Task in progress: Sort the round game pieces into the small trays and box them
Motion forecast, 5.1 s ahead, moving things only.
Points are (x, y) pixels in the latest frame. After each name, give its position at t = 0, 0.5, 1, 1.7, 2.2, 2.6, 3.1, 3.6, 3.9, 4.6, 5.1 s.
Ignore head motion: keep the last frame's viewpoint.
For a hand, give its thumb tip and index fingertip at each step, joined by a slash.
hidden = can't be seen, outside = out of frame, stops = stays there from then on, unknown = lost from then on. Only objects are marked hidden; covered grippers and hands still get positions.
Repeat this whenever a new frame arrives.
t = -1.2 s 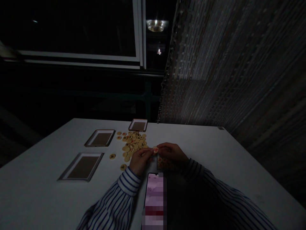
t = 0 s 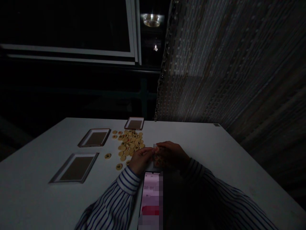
left hand: (156, 149)/(157, 151) (157, 151)/(157, 151) (154, 155)/(154, 152) (155, 155)/(154, 152) (154, 156)/(154, 153) (154, 155)/(154, 152) (154, 156)/(154, 153) (146, 156)/(147, 153) (118, 156)/(117, 153) (117, 166)/(118, 161) (115, 166)/(117, 161)
right hand: (158, 152)/(156, 146) (168, 150)/(164, 146) (174, 153)/(171, 151) (175, 154)/(172, 152) (174, 153)/(172, 152) (174, 153)/(172, 152) (174, 153)/(172, 153) (168, 152)/(166, 150) (161, 154)/(161, 153) (142, 156)/(139, 155) (130, 151)/(132, 150)

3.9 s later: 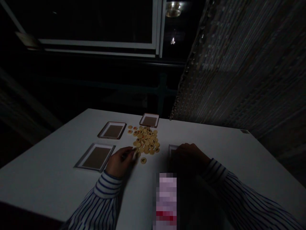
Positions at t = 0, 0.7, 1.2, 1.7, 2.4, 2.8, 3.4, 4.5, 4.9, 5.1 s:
left hand: (134, 152)/(133, 149) (132, 161)/(133, 156) (130, 161)/(132, 156) (132, 157)/(133, 151) (125, 156)/(125, 152) (124, 160)/(124, 157) (125, 161)/(124, 156) (129, 144)/(128, 143) stops
right hand: (178, 157)/(177, 155) (157, 156)/(154, 154) (145, 149)/(147, 148) (143, 146)/(142, 147) (141, 143)/(140, 145) (138, 146)/(137, 144) (137, 144)/(138, 144) (146, 130)/(145, 133) (158, 128)/(155, 130) (159, 131)/(157, 133)

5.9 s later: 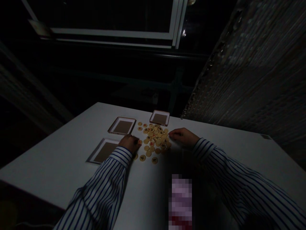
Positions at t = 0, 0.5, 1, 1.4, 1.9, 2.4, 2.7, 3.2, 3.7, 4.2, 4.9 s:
round wooden piece with red mark: hidden hidden hidden (153, 137) (151, 138) (164, 146) (176, 153) (189, 157) hidden hidden hidden
left hand: (140, 144)/(138, 141) (142, 142)/(142, 137) (143, 142)/(144, 138) (147, 140)/(146, 136) (154, 139)/(152, 137) (164, 147)/(163, 143) (175, 153)/(174, 150) (191, 159)/(187, 154) (198, 156)/(198, 153) (186, 155)/(185, 152) (181, 160)/(182, 156)
right hand: (171, 136)/(168, 136) (158, 140)/(158, 139) (154, 141)/(155, 140) (155, 137)/(153, 136) (152, 138)/(152, 136) (165, 146)/(164, 143) (179, 155)/(175, 149) (194, 160)/(187, 157) (200, 161)/(193, 155) (205, 155)/(200, 152) (200, 158)/(200, 159)

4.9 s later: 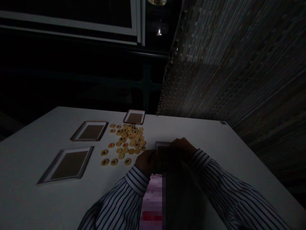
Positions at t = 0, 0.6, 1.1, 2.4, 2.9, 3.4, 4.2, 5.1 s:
round wooden piece with red mark: (111, 146) (111, 146) (111, 146) hidden (112, 145) (111, 144) (153, 149) hidden
left hand: (154, 155)/(156, 151) (154, 156)/(156, 151) (152, 153)/(154, 150) (107, 149)/(107, 145) (113, 148)/(113, 145) (116, 145)/(112, 142) (152, 148)/(152, 146) (154, 153)/(156, 151)

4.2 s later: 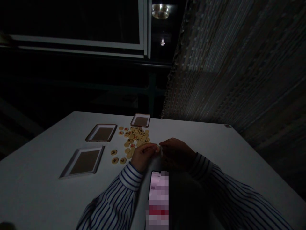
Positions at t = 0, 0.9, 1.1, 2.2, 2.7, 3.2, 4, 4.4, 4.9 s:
left hand: (158, 147)/(157, 147) (160, 153)/(162, 151) (159, 155)/(161, 153) (158, 155)/(160, 153) (130, 148)/(130, 146) (120, 150)/(119, 146) (132, 145)/(133, 141) (135, 148)/(136, 143) (133, 148)/(134, 143)
right hand: (163, 150)/(159, 146) (171, 148)/(170, 147) (168, 152)/(171, 151) (172, 150)/(171, 150) (175, 143)/(171, 142) (162, 146)/(159, 144) (163, 137)/(161, 136) (162, 136)/(161, 135) (155, 145)/(153, 141)

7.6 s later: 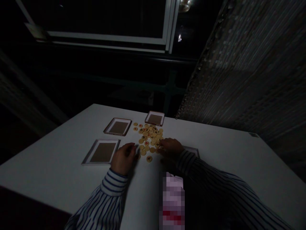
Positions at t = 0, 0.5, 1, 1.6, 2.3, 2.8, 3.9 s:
left hand: (136, 147)/(135, 145) (136, 150)/(135, 146) (140, 150)/(140, 147) (142, 147)/(141, 144) (154, 144)/(154, 141) (157, 141)/(157, 142) (137, 135)/(136, 137)
right hand: (159, 151)/(161, 147) (158, 149)/(158, 147) (156, 158)/(158, 156) (159, 142)/(160, 138) (169, 143)/(169, 141) (169, 141)/(167, 137) (151, 135)/(150, 135)

